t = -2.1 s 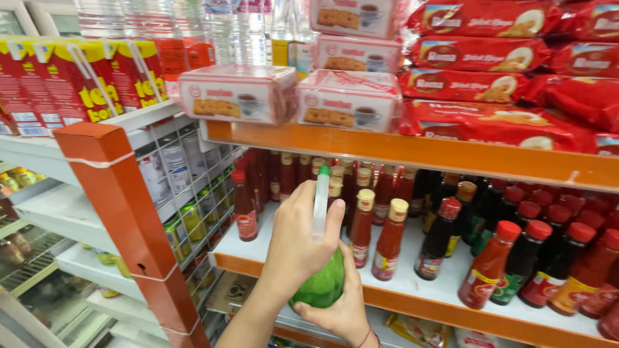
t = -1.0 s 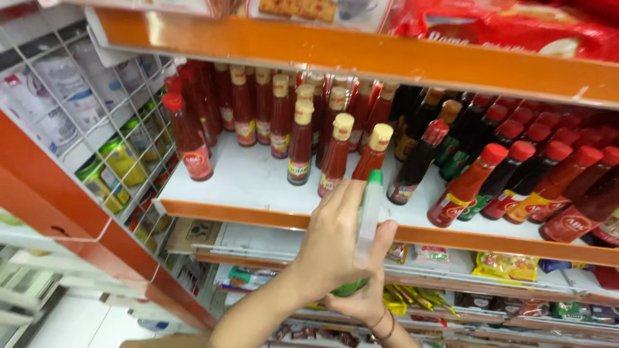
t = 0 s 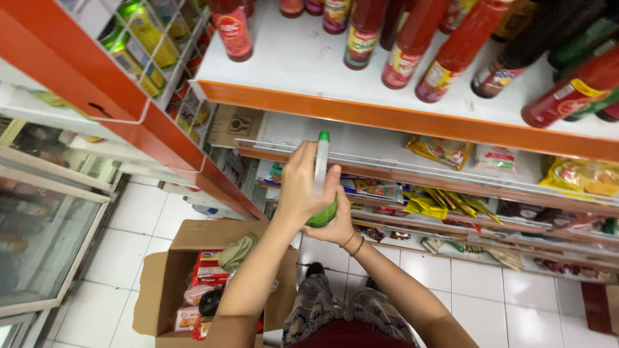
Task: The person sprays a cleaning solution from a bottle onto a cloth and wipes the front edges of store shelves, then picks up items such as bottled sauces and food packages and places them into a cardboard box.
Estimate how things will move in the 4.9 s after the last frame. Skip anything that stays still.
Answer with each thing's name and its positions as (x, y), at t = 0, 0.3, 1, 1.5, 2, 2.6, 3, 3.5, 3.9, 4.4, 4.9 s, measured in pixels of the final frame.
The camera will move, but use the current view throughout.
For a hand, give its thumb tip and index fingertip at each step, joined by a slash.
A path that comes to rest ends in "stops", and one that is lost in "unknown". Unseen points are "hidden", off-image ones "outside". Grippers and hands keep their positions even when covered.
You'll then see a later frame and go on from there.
green spray bottle: (321, 195) (403, 205) (597, 247) outside (521, 248) (553, 259) (494, 251) (414, 235) (364, 221) (303, 213) (290, 224)
left hand: (335, 167)/(324, 152) (436, 184)/(426, 159) outside outside (576, 238)/(559, 212) outside/(604, 234) (532, 236)/(521, 218) (437, 215)/(431, 199) (377, 198)/(371, 186) (300, 190)/(294, 176) (294, 218)/(286, 213)
right hand: (302, 223)/(321, 184) (367, 225)/(398, 192) (516, 250)/(569, 230) (594, 265)/outside (473, 263)/(493, 234) (500, 262)/(542, 251) (456, 261)/(484, 237) (388, 254)/(408, 219) (347, 244)/(363, 207) (295, 239)/(305, 199) (288, 246)/(294, 208)

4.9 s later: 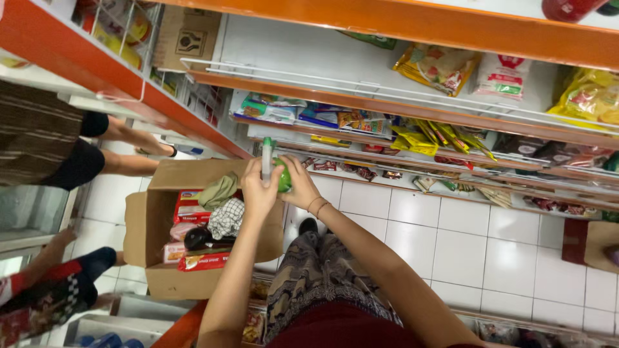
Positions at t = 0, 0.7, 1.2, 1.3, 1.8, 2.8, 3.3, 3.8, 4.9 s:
green spray bottle: (278, 174) (230, 206) (214, 209) (208, 209) (193, 202) (225, 200) (243, 199) (222, 209) hidden
olive green cloth: (219, 190) (219, 190) (219, 190) (219, 190) (227, 190) (240, 171) (255, 178) (273, 176) outside
left hand: (279, 167)/(271, 162) (245, 217)/(238, 205) (232, 219)/(231, 212) (229, 218)/(227, 211) (218, 209)/(217, 207) (242, 216)/(237, 204) (270, 202)/(269, 199) (252, 187)/(239, 168) unknown
right hand: (278, 196)/(280, 156) (271, 212)/(264, 186) (251, 206)/(241, 190) (248, 203)/(238, 189) (237, 199)/(229, 190) (250, 159)/(242, 157) (259, 168)/(249, 167) (290, 173)/(282, 171) outside

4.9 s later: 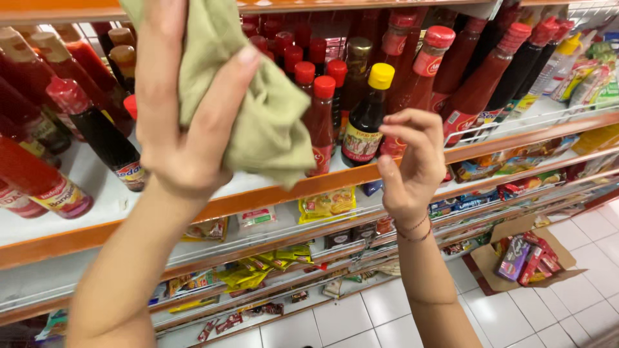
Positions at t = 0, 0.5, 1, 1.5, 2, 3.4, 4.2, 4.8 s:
olive green cloth: (237, 92) outside (360, 5) outside outside outside (297, 0) (74, 17)
left hand: (255, 92)/(239, 56) (259, 35)/outside (343, 28)/outside (335, 26)/outside (427, 24)/outside (464, 12)/outside (280, 33)/outside (79, 40)/outside
right hand: (380, 153)/(385, 129) (421, 57)/(431, 21) (442, 36)/outside (458, 44)/(467, 5) (490, 41)/(500, 2) (459, 49)/(494, 1) (355, 56)/outside (269, 54)/outside

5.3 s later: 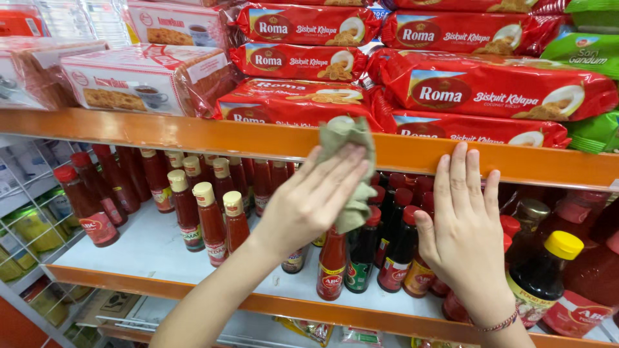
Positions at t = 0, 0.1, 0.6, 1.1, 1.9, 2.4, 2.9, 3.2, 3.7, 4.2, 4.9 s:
olive green cloth: (346, 169) (300, 168) (383, 180) (473, 195) (457, 193) (564, 198) (316, 158) (409, 169) (227, 155) (315, 181) (175, 169)
left hand: (342, 190)/(360, 158) (295, 186)/(309, 153) (378, 201)/(387, 166) (462, 216)/(482, 182) (448, 214)/(468, 178) (544, 220)/(575, 188) (326, 177)/(337, 140) (401, 194)/(421, 158) (226, 176)/(241, 143) (311, 207)/(333, 171) (164, 189)/(180, 162)
right hand: (417, 209)/(448, 158) (415, 208)/(444, 158) (491, 226)/(521, 169) (515, 241)/(540, 180) (581, 259)/(605, 196) outside (561, 248)/(576, 183) (412, 237)/(442, 176) (323, 217)/(351, 164) (322, 218)/(348, 164) (218, 214)/(253, 160)

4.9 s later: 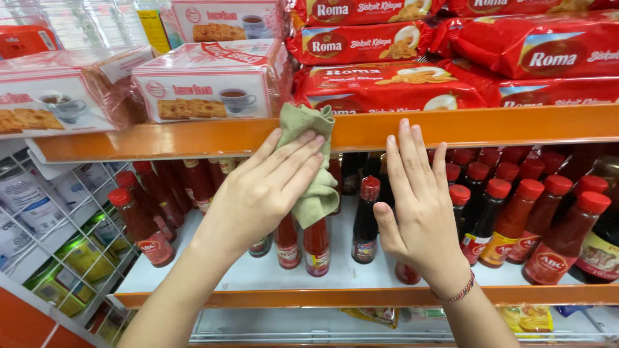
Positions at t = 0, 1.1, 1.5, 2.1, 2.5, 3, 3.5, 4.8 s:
olive green cloth: (309, 162) (298, 178) (236, 179) (378, 175) (255, 174) (398, 172) (247, 174) (150, 175)
left hand: (299, 184)/(315, 154) (288, 196)/(299, 170) (232, 194)/(237, 162) (368, 189)/(371, 177) (262, 198)/(260, 157) (384, 188)/(398, 164) (241, 191)/(257, 156) (155, 186)/(140, 150)
right hand: (371, 200)/(392, 140) (326, 201)/(353, 141) (335, 201)/(359, 143) (405, 203)/(429, 144) (408, 202)/(427, 143) (421, 205)/(428, 143) (341, 206)/(353, 148) (234, 217)/(242, 157)

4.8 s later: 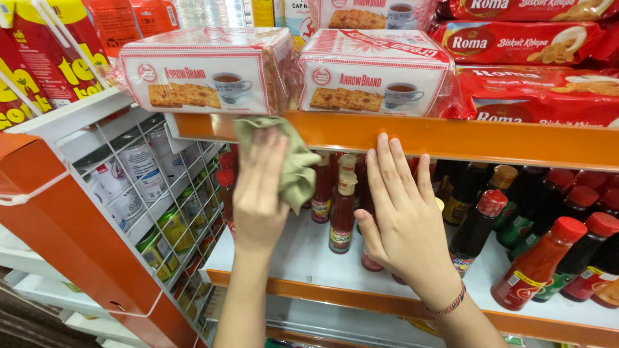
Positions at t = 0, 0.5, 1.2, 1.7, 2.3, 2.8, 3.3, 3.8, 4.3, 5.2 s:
olive green cloth: (279, 159) (306, 163) (225, 156) (399, 165) (565, 155) outside outside outside outside outside
left hand: (278, 170)/(278, 135) (300, 181)/(301, 146) (242, 168)/(221, 133) (393, 183)/(413, 147) (551, 175)/(582, 135) outside outside outside outside outside
right hand: (356, 210)/(373, 151) (353, 210)/(369, 152) (349, 211)/(361, 154) (468, 235)/(470, 180) outside outside outside outside outside outside

